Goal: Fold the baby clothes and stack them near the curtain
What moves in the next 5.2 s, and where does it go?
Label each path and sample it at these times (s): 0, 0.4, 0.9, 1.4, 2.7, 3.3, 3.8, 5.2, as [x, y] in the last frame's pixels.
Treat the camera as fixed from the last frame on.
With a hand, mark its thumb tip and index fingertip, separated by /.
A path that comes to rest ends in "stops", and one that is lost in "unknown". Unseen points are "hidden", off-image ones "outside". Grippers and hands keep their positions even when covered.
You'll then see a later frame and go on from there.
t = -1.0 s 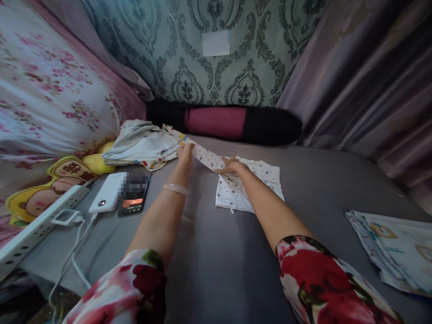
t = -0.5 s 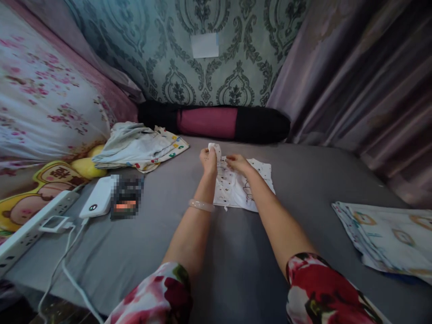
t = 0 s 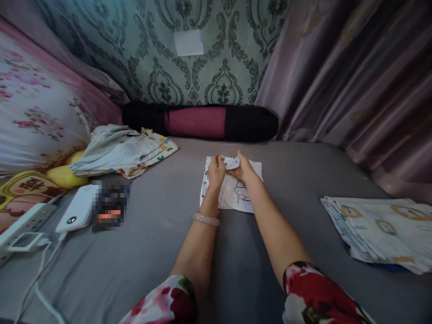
left hand: [220, 158]/[223, 157] [211, 171]/[213, 161] [221, 165]/[224, 157] [224, 167]/[224, 163] [226, 166]/[221, 163] [223, 165]/[216, 160] [222, 163]/[217, 158] [210, 201]/[206, 185]

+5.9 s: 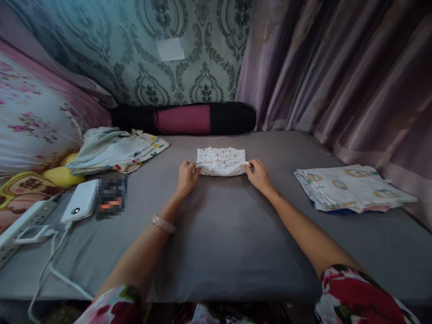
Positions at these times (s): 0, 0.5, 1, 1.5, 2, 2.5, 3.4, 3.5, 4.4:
left hand: [199, 169]/[199, 169] [201, 151]/[202, 152] [201, 151]/[201, 154] [200, 150]/[199, 154] [216, 153]/[218, 151] [217, 155]/[216, 151] [209, 154]/[205, 149] [208, 154]/[204, 150] [216, 155]/[214, 149]
right hand: [247, 166]/[246, 165] [244, 150]/[243, 148] [243, 151]/[244, 151] [244, 151]/[245, 151] [222, 153]/[219, 150] [218, 156]/[217, 150] [226, 154]/[230, 149] stops

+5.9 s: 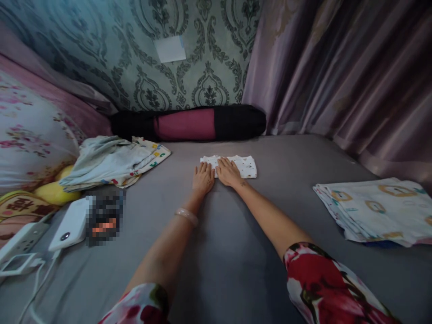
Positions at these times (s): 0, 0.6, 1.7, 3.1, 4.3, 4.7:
left hand: [214, 171]/[212, 165] [210, 169]/[210, 164] [194, 164]/[197, 160] [214, 171]/[213, 165] stops
right hand: [218, 167]/[218, 159] [213, 165]/[213, 158] [201, 168]/[200, 160] [224, 166]/[224, 159] [234, 165]/[238, 159] [242, 167]/[245, 160]

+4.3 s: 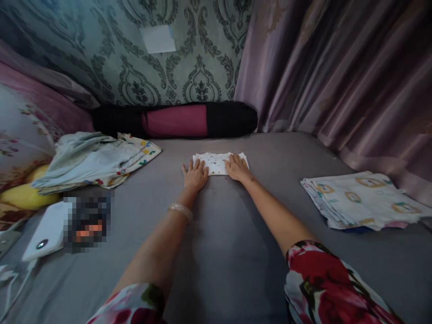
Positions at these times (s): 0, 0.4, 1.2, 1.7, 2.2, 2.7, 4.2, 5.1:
white patterned baby shirt: [219, 164] [221, 164] [219, 165] [219, 165] [221, 158] [220, 177] [219, 191] [220, 191]
left hand: [207, 168]/[205, 162] [208, 168]/[203, 161] [200, 159]/[200, 158] unknown
right hand: [227, 161]/[231, 156] [234, 163]/[238, 156] [238, 159]/[237, 158] [234, 157]/[235, 155] [242, 148]/[241, 143] [250, 175]/[245, 174] [218, 191]/[215, 180] [227, 188]/[229, 178]

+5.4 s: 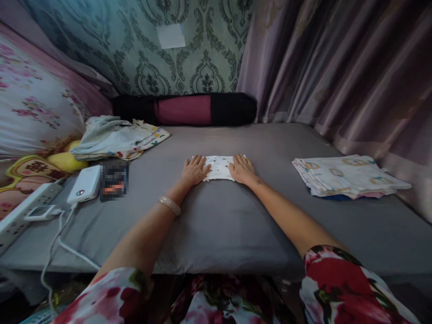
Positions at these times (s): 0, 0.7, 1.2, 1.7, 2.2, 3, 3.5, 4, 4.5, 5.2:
right hand: [230, 164]/[234, 157] [234, 162]/[236, 154] [230, 165]/[232, 158] [222, 164]/[223, 157] [220, 164]/[221, 158] [207, 164]/[207, 156] [204, 165]/[205, 158] [193, 165]/[197, 156] [190, 164]/[194, 156] [198, 162]/[199, 154]

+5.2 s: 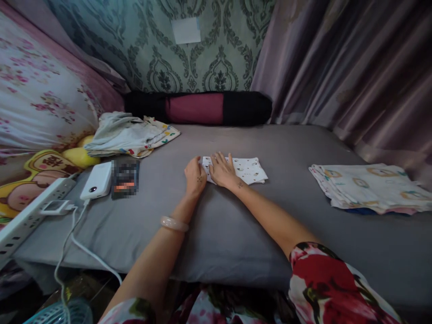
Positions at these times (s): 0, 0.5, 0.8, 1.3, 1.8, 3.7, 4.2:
white patterned baby shirt: [234, 170] [233, 170] [233, 170] [232, 170] [231, 171] [226, 170] [268, 163]
left hand: [199, 166]/[202, 158] [214, 171]/[217, 163] [219, 171]/[218, 163] [222, 173]/[220, 164] [221, 173]/[220, 165] unknown
right hand: [210, 164]/[210, 156] [216, 168]/[215, 161] [223, 165]/[224, 157] [228, 168]/[231, 160] [241, 167]/[244, 158] [253, 167]/[256, 168] [299, 155]/[302, 159]

